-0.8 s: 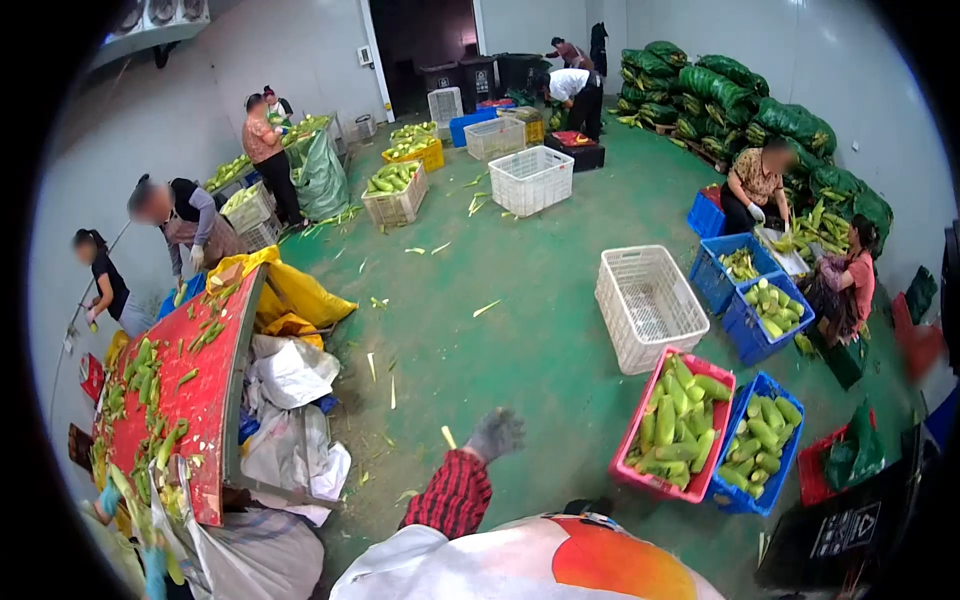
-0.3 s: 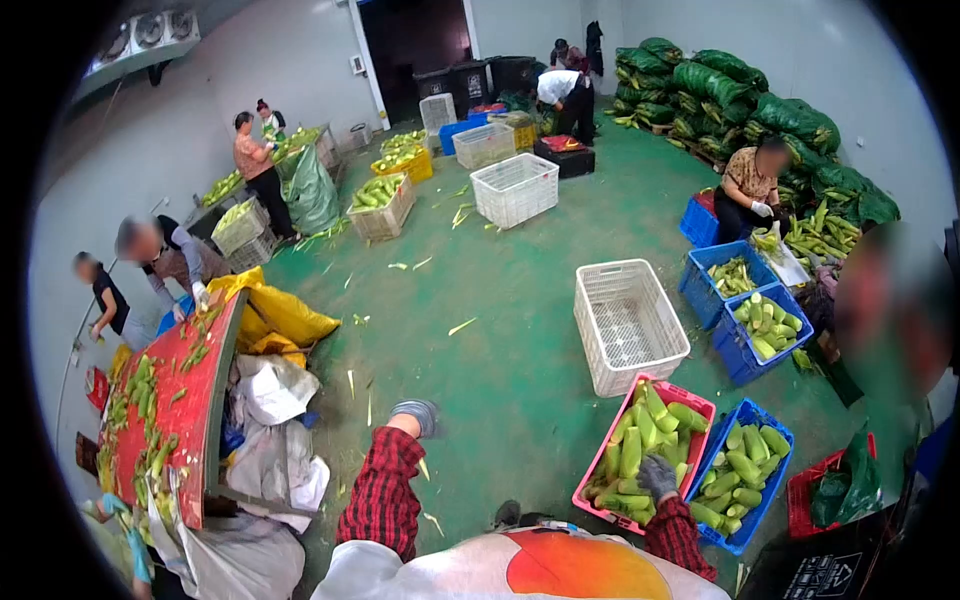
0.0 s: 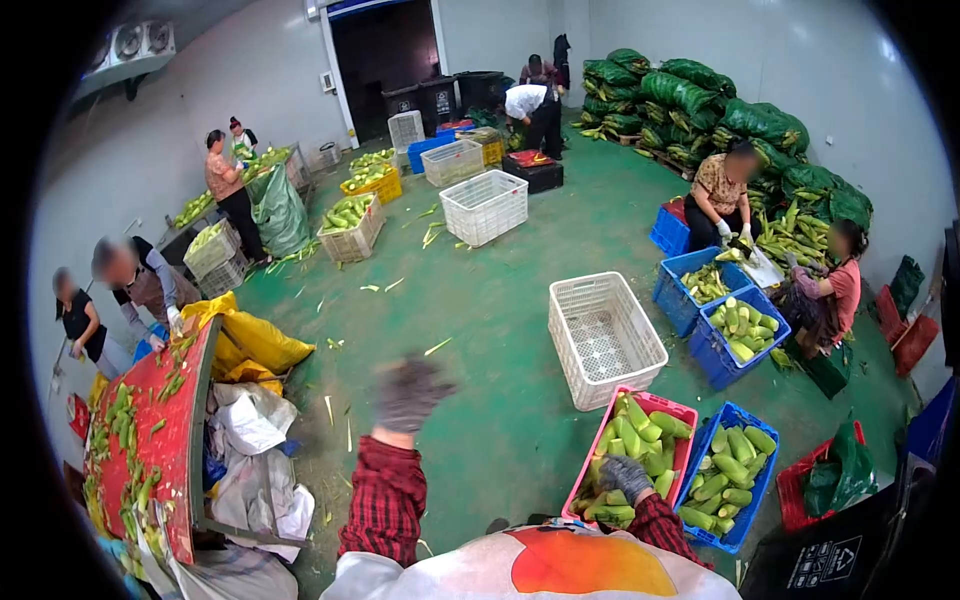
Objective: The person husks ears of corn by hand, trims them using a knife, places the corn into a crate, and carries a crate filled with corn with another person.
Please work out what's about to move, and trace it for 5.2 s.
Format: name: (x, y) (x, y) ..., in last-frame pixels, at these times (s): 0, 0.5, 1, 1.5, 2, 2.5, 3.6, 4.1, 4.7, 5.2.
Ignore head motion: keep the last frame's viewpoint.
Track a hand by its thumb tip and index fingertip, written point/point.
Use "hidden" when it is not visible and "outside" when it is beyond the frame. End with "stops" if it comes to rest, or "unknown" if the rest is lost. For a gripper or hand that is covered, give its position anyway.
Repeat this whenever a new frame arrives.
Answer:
left hand: (444, 395)/(443, 376) (525, 399)/(564, 376) (470, 417)/(553, 397) (403, 452)/(473, 482) (540, 387)/(575, 388) (701, 402)/(715, 405) (461, 531)/(462, 537) (367, 481)/(373, 487) (349, 402)/(356, 402) (348, 455)/(355, 450)
right hand: (607, 465)/(603, 458) (522, 443)/(538, 384) (461, 482)/(456, 414) (469, 475)/(460, 424) (504, 463)/(491, 426) (633, 479)/(615, 441) (573, 474)/(573, 471) (503, 443)/(515, 444) (431, 372)/(438, 376) (450, 436)/(457, 443)

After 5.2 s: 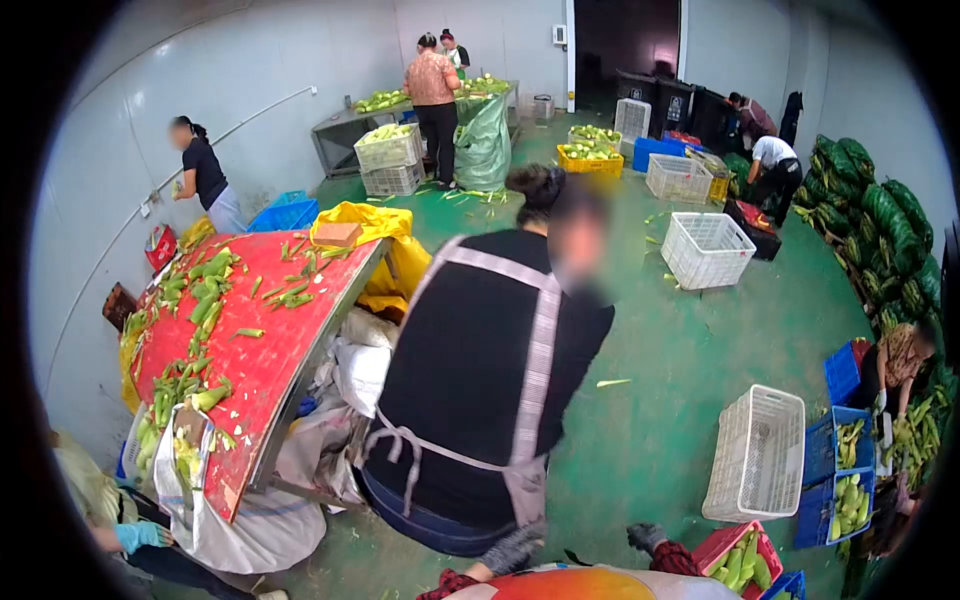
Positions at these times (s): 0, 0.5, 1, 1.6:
white plastic crate filled with corn: (595, 217) (595, 217) (595, 217) (496, 345)
left hand: (541, 543)/(545, 531) (547, 503)/(549, 496) (366, 440)/(366, 434) (294, 362)/(284, 353)
right hand: (627, 528)/(626, 536) (624, 570)/(623, 575) (559, 523)/(563, 525) (501, 407)/(512, 403)

